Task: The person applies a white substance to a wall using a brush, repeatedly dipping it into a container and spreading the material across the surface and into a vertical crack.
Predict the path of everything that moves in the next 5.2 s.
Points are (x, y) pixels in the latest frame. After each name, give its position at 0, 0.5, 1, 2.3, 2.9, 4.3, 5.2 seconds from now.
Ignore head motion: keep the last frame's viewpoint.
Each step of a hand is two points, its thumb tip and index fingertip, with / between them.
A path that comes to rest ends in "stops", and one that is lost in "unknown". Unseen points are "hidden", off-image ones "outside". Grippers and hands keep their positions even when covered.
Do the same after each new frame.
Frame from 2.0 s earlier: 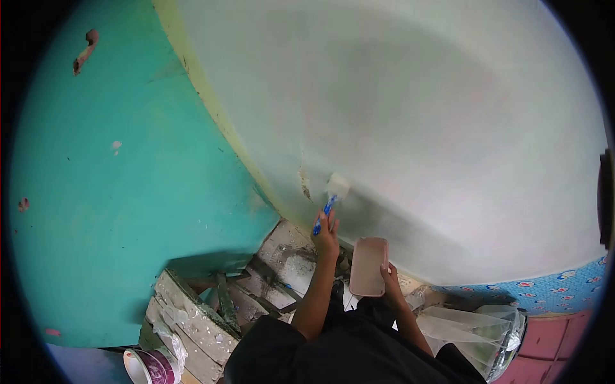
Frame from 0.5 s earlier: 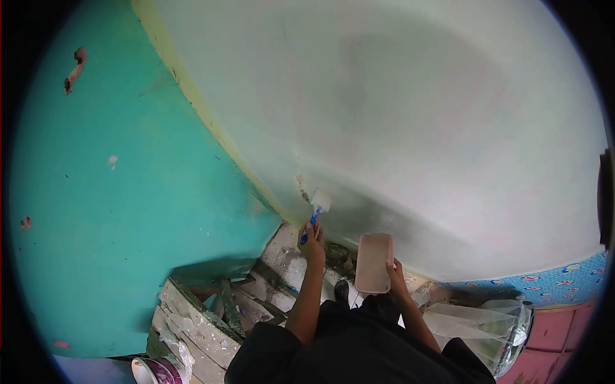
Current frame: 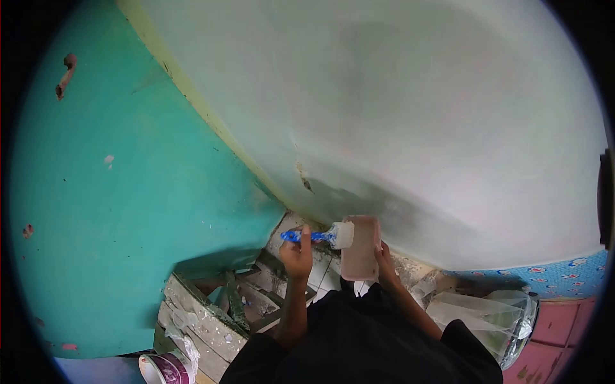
paintbrush with blue handle: (323, 236) (340, 237) (336, 242) (329, 208) (332, 217) (336, 214) (337, 231)
pink rectangular plastic container: (360, 249) (354, 255) (363, 251) (363, 269) (363, 271) (364, 275) (366, 278)
left hand: (306, 230)/(309, 230) (342, 229)/(338, 229) (326, 236)/(327, 238) (324, 218)/(326, 218) (328, 222)/(326, 226) (333, 220)/(334, 227) (336, 234)/(336, 239)
right hand: (377, 248)/(375, 240) (371, 251)/(369, 242) (381, 251)/(377, 244) (375, 269)/(378, 263) (373, 271)/(379, 266) (375, 275)/(379, 271) (377, 277)/(381, 273)

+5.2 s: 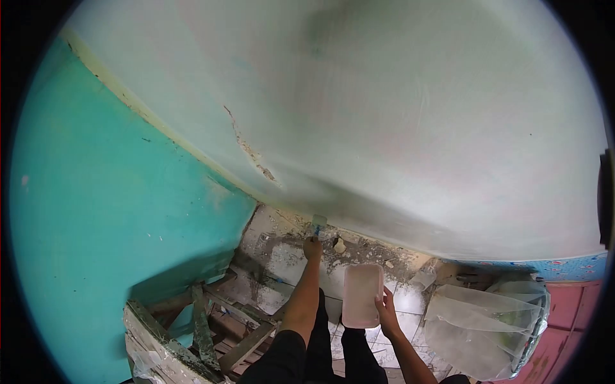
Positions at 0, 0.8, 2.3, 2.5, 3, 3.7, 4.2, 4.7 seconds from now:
paintbrush with blue handle: (317, 228) (283, 181) (292, 223) (286, 207) (283, 202) (272, 285) (301, 288) (308, 297)
pink rectangular plastic container: (362, 297) (355, 296) (347, 302) (348, 301) (337, 301) (326, 292) (324, 296) (344, 288)
left hand: (316, 233)/(316, 239) (278, 210)/(286, 210) (289, 225)/(290, 230) (282, 216)/(284, 221) (279, 218)/(281, 220) (259, 292)/(256, 286) (297, 282)/(291, 283) (286, 308)/(291, 310)
right hand: (376, 296)/(381, 286) (371, 297)/(375, 284) (360, 303)/(368, 291) (362, 303)/(369, 291) (353, 304)/(359, 291) (346, 296)/(345, 283) (346, 299)/(346, 282) (368, 291)/(363, 278)

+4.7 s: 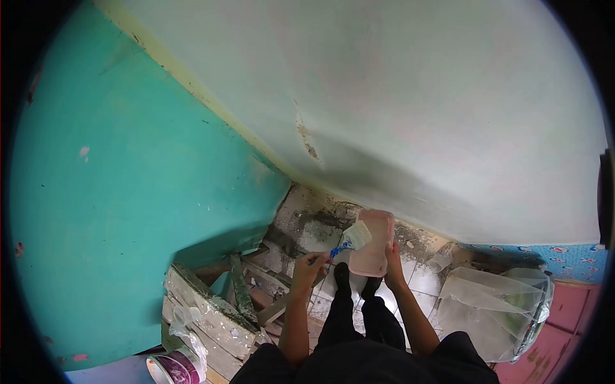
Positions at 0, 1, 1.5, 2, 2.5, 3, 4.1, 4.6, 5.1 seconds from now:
paintbrush with blue handle: (344, 246) (335, 194) (335, 200) (323, 181) (328, 199) (323, 187) (319, 176) (319, 169) (335, 207)
pink rectangular plastic container: (371, 243) (372, 240) (366, 244) (363, 250) (359, 245) (355, 244) (348, 251) (352, 254) (362, 260)
left hand: (326, 254)/(329, 257) (333, 203)/(333, 205) (334, 205)/(334, 208) (322, 193)/(321, 192) (327, 204)/(327, 205) (321, 197)/(321, 197) (313, 186)/(314, 188) (313, 183)/(314, 182) (334, 209)/(334, 212)
right hand: (390, 244)/(387, 237) (383, 240)/(383, 236) (376, 244)/(377, 241) (374, 248)/(377, 242) (368, 243)/(372, 239) (364, 242)/(368, 238) (359, 249)/(362, 243) (363, 252)/(367, 245) (371, 258)/(376, 253)

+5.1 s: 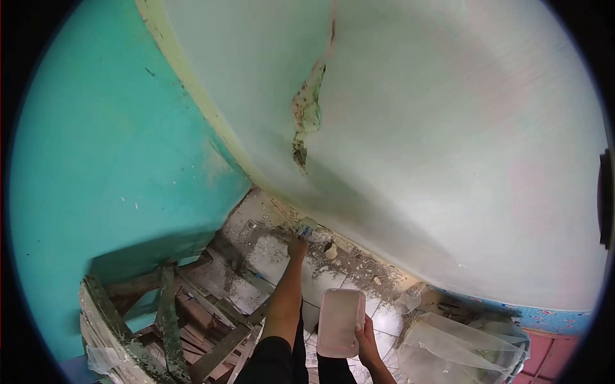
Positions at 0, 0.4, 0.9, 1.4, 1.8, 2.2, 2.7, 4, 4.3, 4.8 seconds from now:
paintbrush with blue handle: (304, 231) (316, 216) (323, 196) (317, 231) (333, 230) (392, 207) (320, 233) (318, 216) (451, 55) hidden
pink rectangular plastic container: (341, 323) (346, 323) (346, 318) (353, 321) (352, 330) (371, 337) (408, 341) (388, 303) (378, 298) (391, 309)
left hand: (303, 234)/(301, 237) (311, 228)/(309, 231) (315, 219)/(316, 214) (316, 240)/(314, 241) (329, 237)/(327, 243) (377, 258)/(380, 259) (315, 244)/(315, 255) (310, 224)/(309, 238) (400, 103)/(400, 225) unknown
right hand: (356, 325)/(360, 312) (362, 326)/(366, 312) (363, 321)/(367, 307) (367, 322)/(371, 311) (367, 332)/(371, 319) (391, 341)/(391, 322) (429, 345)/(429, 325) (418, 310)/(417, 281) (409, 305)/(409, 275) (422, 316)/(421, 285)

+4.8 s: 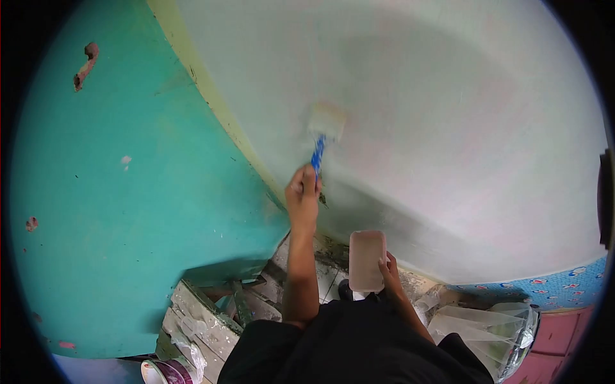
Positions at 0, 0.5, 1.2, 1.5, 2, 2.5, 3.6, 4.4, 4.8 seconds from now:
paintbrush with blue handle: (320, 144) (315, 203) (273, 88) (306, 171) (298, 149) (294, 65) (265, 120) (267, 138) (289, 157)
left hand: (309, 169)/(319, 176) (306, 215)/(308, 224) (258, 119)/(269, 112) (297, 188)/(300, 186) (285, 155)/(289, 153) (280, 94)/(285, 87) (253, 146)/(259, 140) (254, 150)/(263, 159) (280, 175)/(282, 172)

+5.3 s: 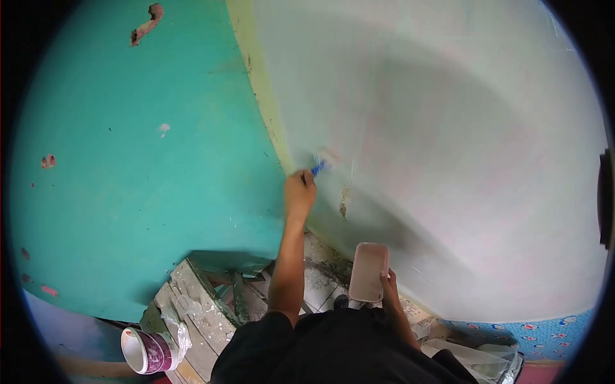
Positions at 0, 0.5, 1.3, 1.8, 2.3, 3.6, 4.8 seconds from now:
paintbrush with blue handle: (319, 167) (322, 180) (345, 105) (332, 184) (327, 93) (324, 216) (349, 242)
pink rectangular plastic container: (369, 273) (378, 271) (389, 276) (387, 268) (377, 267) (368, 263) (358, 255)
left hand: (308, 172)/(308, 177) (314, 192)/(315, 201) (328, 128)/(333, 138) (319, 189)/(317, 197) (311, 117)/(316, 122) (317, 224)/(318, 226) (351, 236)/(345, 237)
right hand: (383, 273)/(384, 267) (392, 272)/(393, 265) (404, 277)/(405, 268) (401, 270)/(402, 264) (391, 270)/(393, 264) (382, 265)/(384, 260) (374, 257)/(374, 252)

